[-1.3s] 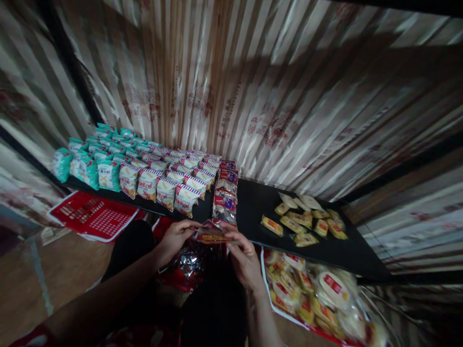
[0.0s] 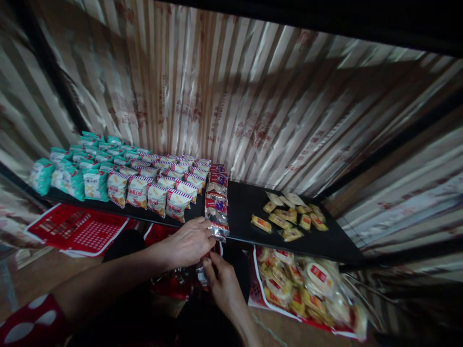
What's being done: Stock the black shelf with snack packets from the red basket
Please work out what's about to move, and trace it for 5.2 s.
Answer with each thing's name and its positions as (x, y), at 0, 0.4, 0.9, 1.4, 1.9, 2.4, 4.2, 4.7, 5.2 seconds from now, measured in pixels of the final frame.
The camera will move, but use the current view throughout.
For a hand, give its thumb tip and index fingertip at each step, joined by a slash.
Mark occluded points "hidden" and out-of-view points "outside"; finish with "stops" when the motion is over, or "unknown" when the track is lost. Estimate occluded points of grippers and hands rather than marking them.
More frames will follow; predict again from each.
red and silver snack packet: (208, 253) (222, 244) (217, 229) (222, 211) (221, 202) (218, 201) stops
left hand: (210, 247)/(211, 245) (207, 226)/(210, 218) (215, 227)/(212, 226) (219, 214)/(219, 208) (215, 202)/(213, 192) (212, 203)/(214, 196) unknown
right hand: (201, 261)/(196, 256) (229, 246)/(223, 239) (224, 228)/(220, 224) (225, 209)/(225, 207) (225, 198)/(228, 192) (224, 199)/(226, 195) unknown

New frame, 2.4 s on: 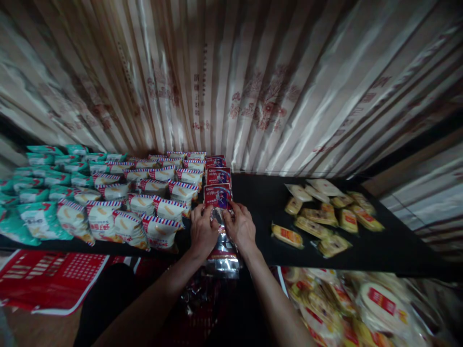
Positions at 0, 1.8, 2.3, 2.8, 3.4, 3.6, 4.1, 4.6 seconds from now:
red and silver snack packet: hidden hidden hidden (194, 281) (169, 296) (162, 326) (160, 302) (206, 312)

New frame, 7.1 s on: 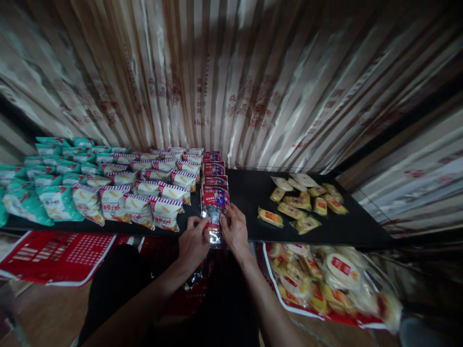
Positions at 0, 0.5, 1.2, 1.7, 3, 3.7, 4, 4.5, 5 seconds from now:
red and silver snack packet: hidden hidden (181, 266) (180, 269) (191, 300) (189, 301) (206, 278) (227, 217) (221, 165)
left hand: (205, 231)/(209, 220) (193, 257)/(200, 256) (178, 272)/(179, 251) unknown
right hand: (224, 215)/(225, 206) (200, 253)/(192, 245) (187, 267)/(185, 253) (183, 259)/(186, 255) (230, 286)/(230, 275) (213, 319)/(209, 311) (240, 297)/(224, 276) (236, 232)/(234, 222) (226, 171)/(227, 172)

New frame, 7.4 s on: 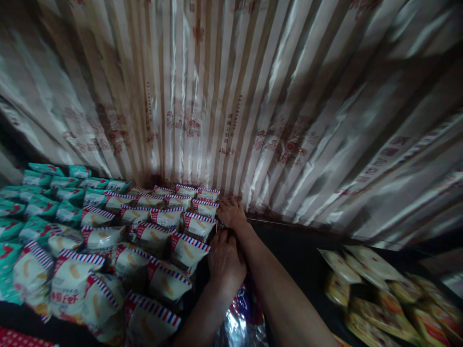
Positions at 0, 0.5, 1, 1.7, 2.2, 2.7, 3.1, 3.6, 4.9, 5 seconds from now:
red and silver snack packet: hidden hidden hidden outside outside hidden hidden (264, 335) (231, 227) (230, 226)
left hand: (235, 248)/(237, 236) (243, 261)/(244, 246) outside outside outside unknown
right hand: (219, 209)/(217, 203) (232, 205)/(226, 203) outside outside outside unknown

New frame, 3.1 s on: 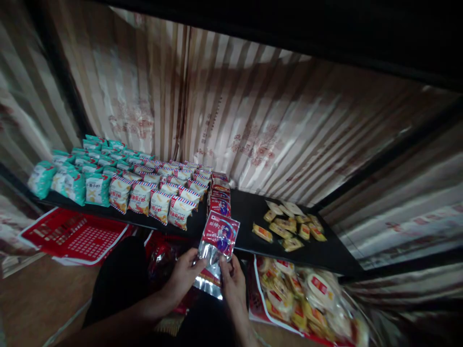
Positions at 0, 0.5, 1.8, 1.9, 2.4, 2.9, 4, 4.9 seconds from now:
red and silver snack packet: (215, 254) (232, 205) (222, 182) stops
left hand: (209, 259)/(207, 255) (233, 231)/(238, 218) (223, 199)/(225, 194) (224, 199)/(224, 193) (226, 199)/(226, 195) (224, 198)/(226, 196) (174, 274)/(180, 270) (175, 277)/(177, 263)
right hand: (223, 257)/(220, 253) (240, 207)/(244, 203) (224, 185)/(222, 183) (221, 183)/(221, 180) (217, 182)/(220, 177) (217, 181)/(219, 177) (187, 264)/(187, 256) (192, 260)/(192, 259)

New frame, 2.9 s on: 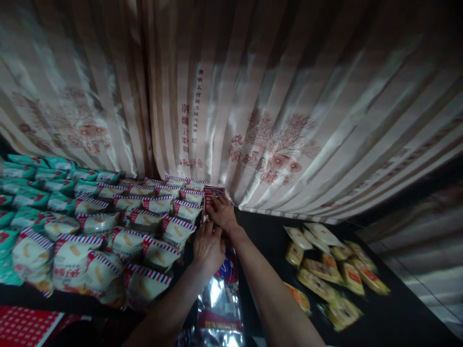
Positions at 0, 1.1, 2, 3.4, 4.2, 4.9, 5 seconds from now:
red and silver snack packet: hidden outside outside (228, 289) (218, 236) stops
left hand: (219, 241)/(223, 234) outside outside (211, 336)/(216, 297) (211, 278)/(213, 253) (212, 279)/(215, 257) (211, 279)/(214, 258)
right hand: (209, 206)/(212, 198) outside outside (243, 260)/(244, 243) (228, 230)/(226, 220) (207, 227)/(212, 215) (206, 227)/(212, 216)

